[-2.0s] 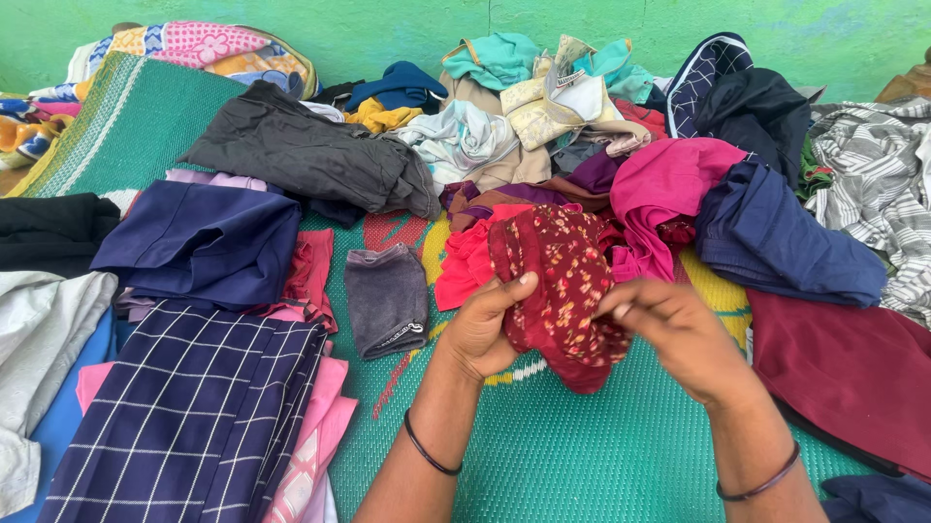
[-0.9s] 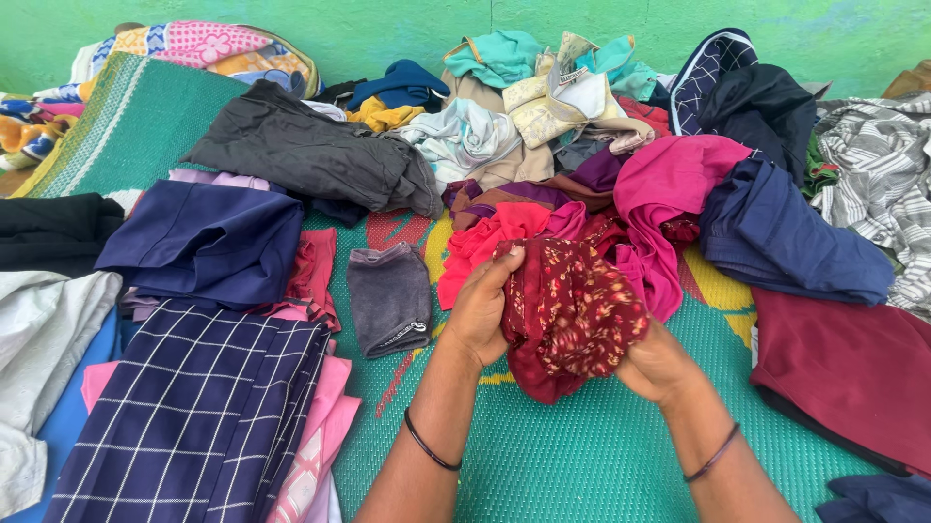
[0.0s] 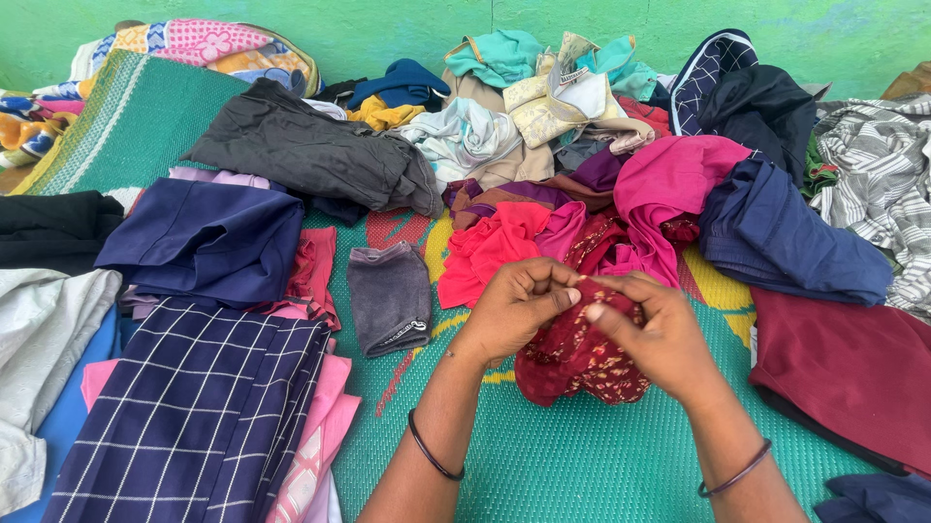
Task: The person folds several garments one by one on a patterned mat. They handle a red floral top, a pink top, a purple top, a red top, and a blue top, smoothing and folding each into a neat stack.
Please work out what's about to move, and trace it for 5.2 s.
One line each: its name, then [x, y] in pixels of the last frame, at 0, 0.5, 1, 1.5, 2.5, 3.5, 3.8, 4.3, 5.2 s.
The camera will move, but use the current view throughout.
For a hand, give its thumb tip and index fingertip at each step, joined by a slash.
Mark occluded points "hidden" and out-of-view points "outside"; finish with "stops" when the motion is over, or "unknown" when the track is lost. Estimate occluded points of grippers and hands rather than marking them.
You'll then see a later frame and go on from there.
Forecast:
dark red floral top: [579, 346] [653, 309] [690, 296] [625, 349] [649, 195] [551, 334] [548, 344] [614, 281] [493, 318]
left hand: [575, 296]/[583, 288] [582, 318]/[556, 325] [505, 261]/[487, 263] [567, 332]/[557, 322] [539, 313]/[506, 273] [525, 401]/[509, 377] [525, 358]/[528, 356] [633, 323]/[622, 320] [534, 273]/[549, 262]
right hand: [591, 317]/[588, 288] [721, 219]/[715, 213] [911, 251]/[876, 232] [631, 332]/[628, 294] [783, 77]/[780, 41] [567, 340]/[564, 326] [572, 336]/[565, 312] [640, 268]/[654, 268] [543, 386]/[564, 381]

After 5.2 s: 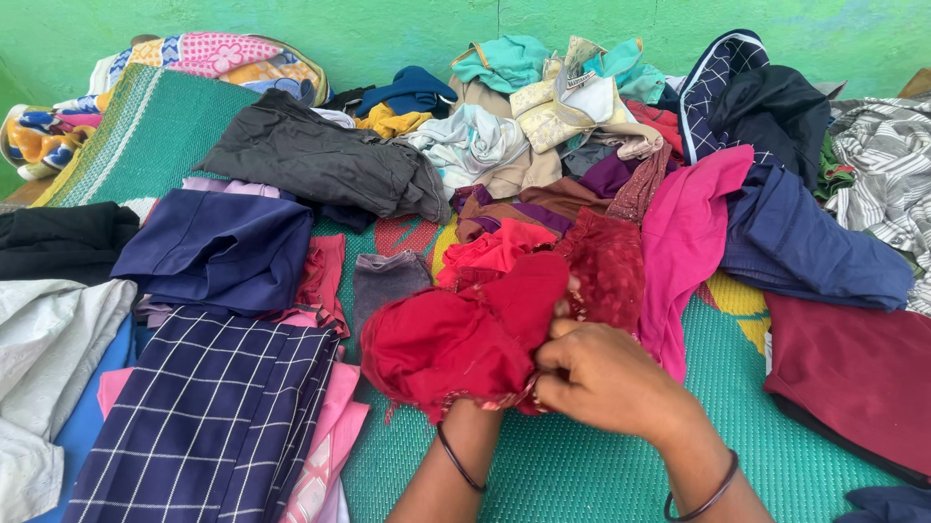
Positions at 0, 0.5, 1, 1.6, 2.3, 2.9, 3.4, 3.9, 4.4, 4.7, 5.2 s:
dark red floral top: [495, 323] [625, 303] [595, 384] [568, 384] [628, 357] [607, 350] [591, 339] [586, 260] [642, 238] [633, 265] [613, 240]
left hand: [535, 276]/[550, 266] [551, 291]/[545, 305] [594, 375]/[565, 365] [537, 256]/[557, 282] [581, 309]/[556, 313] [598, 277]/[603, 237] [597, 236]/[576, 237] [573, 147]/[540, 146] [571, 134]/[578, 122] [577, 131]/[583, 118] [492, 171]/[503, 158]
right hand: [545, 390]/[566, 385] [706, 283]/[688, 288] [649, 331]/[641, 323] [601, 364]/[606, 348] [689, 231]/[667, 217] [627, 226]/[608, 209] [626, 222]/[606, 205] [695, 224]/[691, 215] [815, 158]/[805, 129] [758, 186]/[759, 178] [729, 239]/[720, 215]

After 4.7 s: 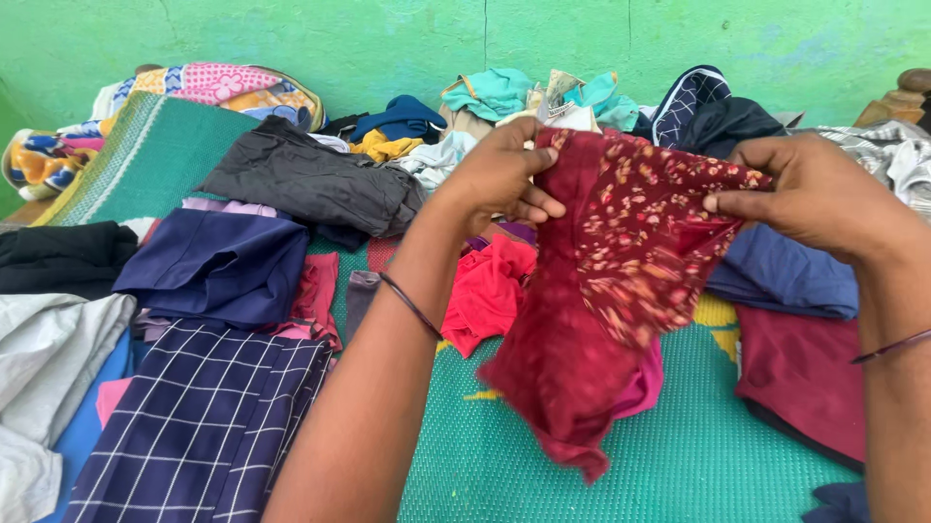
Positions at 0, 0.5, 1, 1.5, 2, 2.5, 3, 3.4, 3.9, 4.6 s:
dark red floral top: [611, 276] [592, 253] [501, 350] [493, 352] [504, 350] [507, 359] [511, 368] [511, 360] [510, 371] [500, 367]
left hand: [557, 153]/[562, 141] [479, 189]/[490, 177] [402, 324]/[416, 320] [401, 327]/[415, 320] [397, 328]/[413, 320] [398, 326]/[413, 323] [396, 324]/[414, 323] [400, 322]/[417, 323] [397, 327]/[416, 325] [395, 328]/[408, 326]
right hand: [720, 203]/[720, 196] [690, 248]/[681, 226] [631, 395]/[622, 363] [632, 321]/[657, 328] [649, 337]/[630, 331] [600, 352]/[610, 369] [648, 382]/[646, 383] [543, 433]/[550, 384] [582, 326]/[587, 323] [570, 352]/[572, 330]

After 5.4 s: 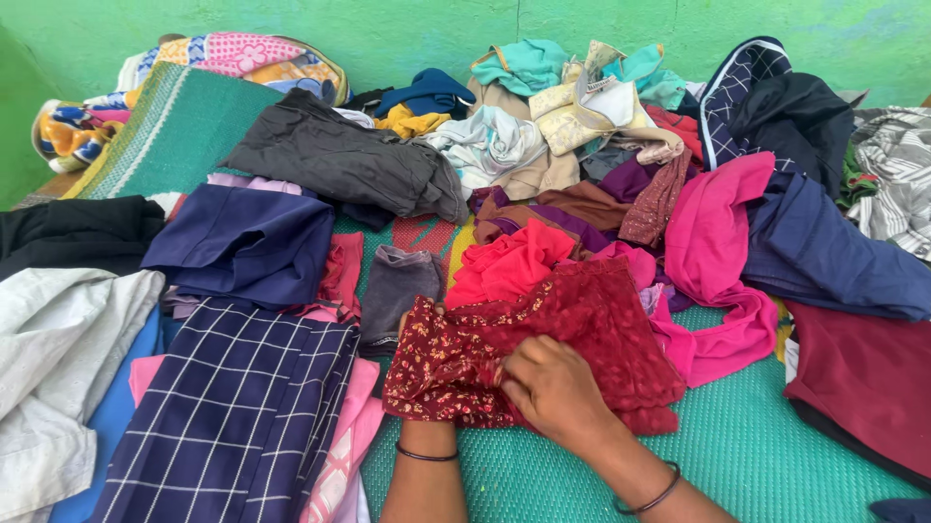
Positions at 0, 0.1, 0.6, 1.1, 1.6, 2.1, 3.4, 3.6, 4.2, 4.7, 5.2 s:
dark red floral top: [531, 349] [528, 347] [508, 357] [523, 360] [525, 362] [527, 367] [527, 397] [522, 394] [531, 393] [550, 385] [566, 398]
left hand: [412, 313]/[428, 306] [411, 312]/[429, 303] [399, 314]/[426, 289] [406, 289]/[435, 282] [425, 340]/[436, 289] [437, 287]/[442, 275] [547, 392]/[541, 349] [495, 363]/[471, 314] [418, 325]/[402, 313] [425, 323]/[438, 323] [464, 358]/[466, 353]
right hand: [508, 385]/[507, 360] [496, 380]/[503, 366] [580, 389]/[585, 383] [522, 392]/[520, 337] [511, 397]/[521, 336] [521, 391]/[544, 340] [549, 386]/[564, 341] [545, 387]/[563, 340] [446, 467]/[450, 398] [542, 366]/[527, 357] [576, 408]/[581, 403]

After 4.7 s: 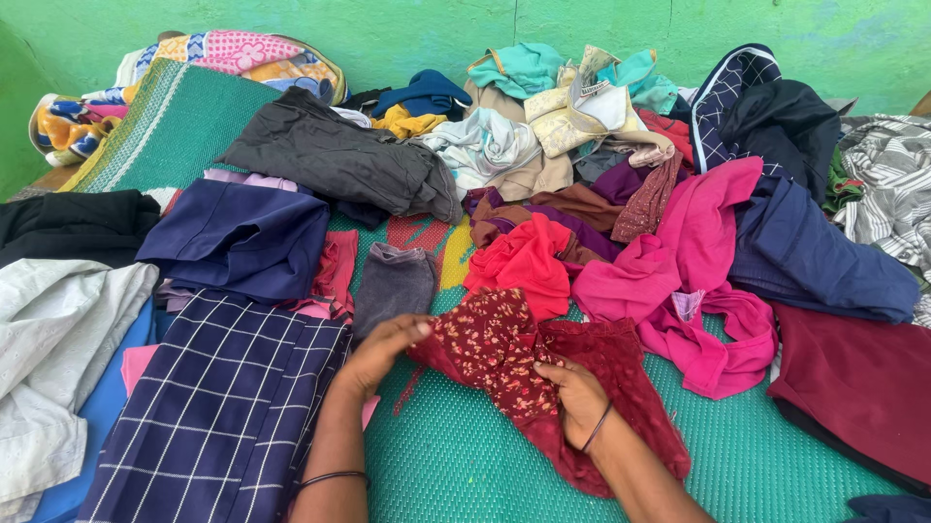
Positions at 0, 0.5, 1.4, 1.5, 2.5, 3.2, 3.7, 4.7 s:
dark red floral top: [545, 385] [564, 396] [585, 397] [584, 396] [583, 391] [628, 423] [712, 401] [871, 390]
magenta pink top: [684, 273] [684, 273] [684, 273] [684, 273] [684, 273] [644, 255] [534, 310] [544, 305]
plain maroon garment with black trim: [855, 382] [855, 382] [855, 382] [855, 382] [855, 382] [855, 382] [855, 382] outside
left hand: [422, 322]/[436, 322] [460, 357]/[463, 352] [514, 371]/[513, 369] [542, 401]/[552, 386] [535, 410]/[558, 349] [592, 498]/[609, 397] [637, 438]/[651, 375] [779, 434]/[782, 361]
right hand: [538, 366]/[523, 357] [571, 408]/[576, 404] [587, 435]/[592, 423] [592, 421]/[595, 412] [624, 406]/[638, 356] [617, 287]/[630, 291] [559, 304]/[569, 292] [920, 406]/[914, 369]

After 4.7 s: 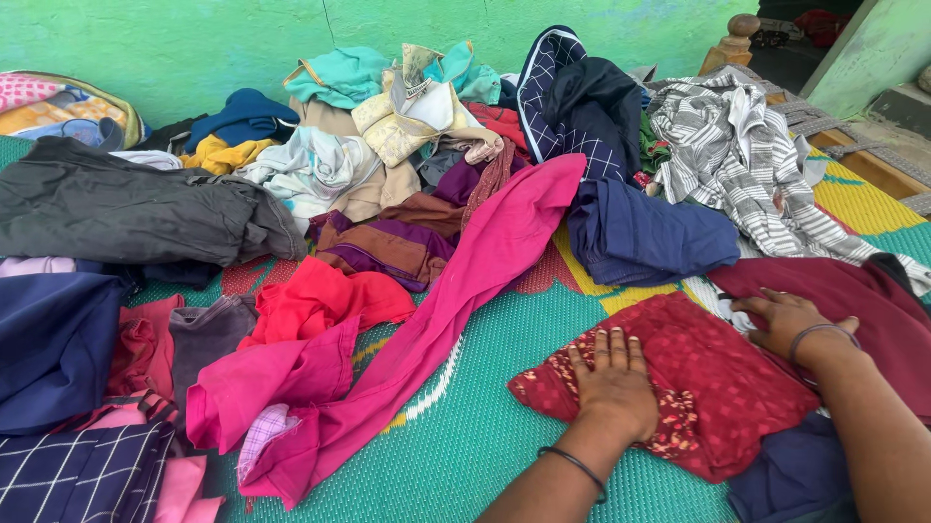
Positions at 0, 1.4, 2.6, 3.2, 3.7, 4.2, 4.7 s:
dark red floral top: [669, 385] outside stops
magenta pink top: [400, 341] [400, 335] [367, 445] [439, 340] [469, 303] [458, 379] [499, 349]
plain maroon garment with black trim: [844, 320] [738, 336] stops
left hand: [637, 411]/[627, 337] [407, 354]/[404, 348] [448, 342]/[472, 362] [409, 229]/[415, 241] [410, 185]/[407, 195] [510, 278]/[518, 277] [426, 404]/[387, 399]
right hand: [743, 338]/[733, 306] [471, 330]/[466, 291] [496, 363]/[493, 337] [515, 314]/[520, 305] [673, 262]/[671, 246] [510, 283]/[509, 266] [681, 248]/[675, 250]

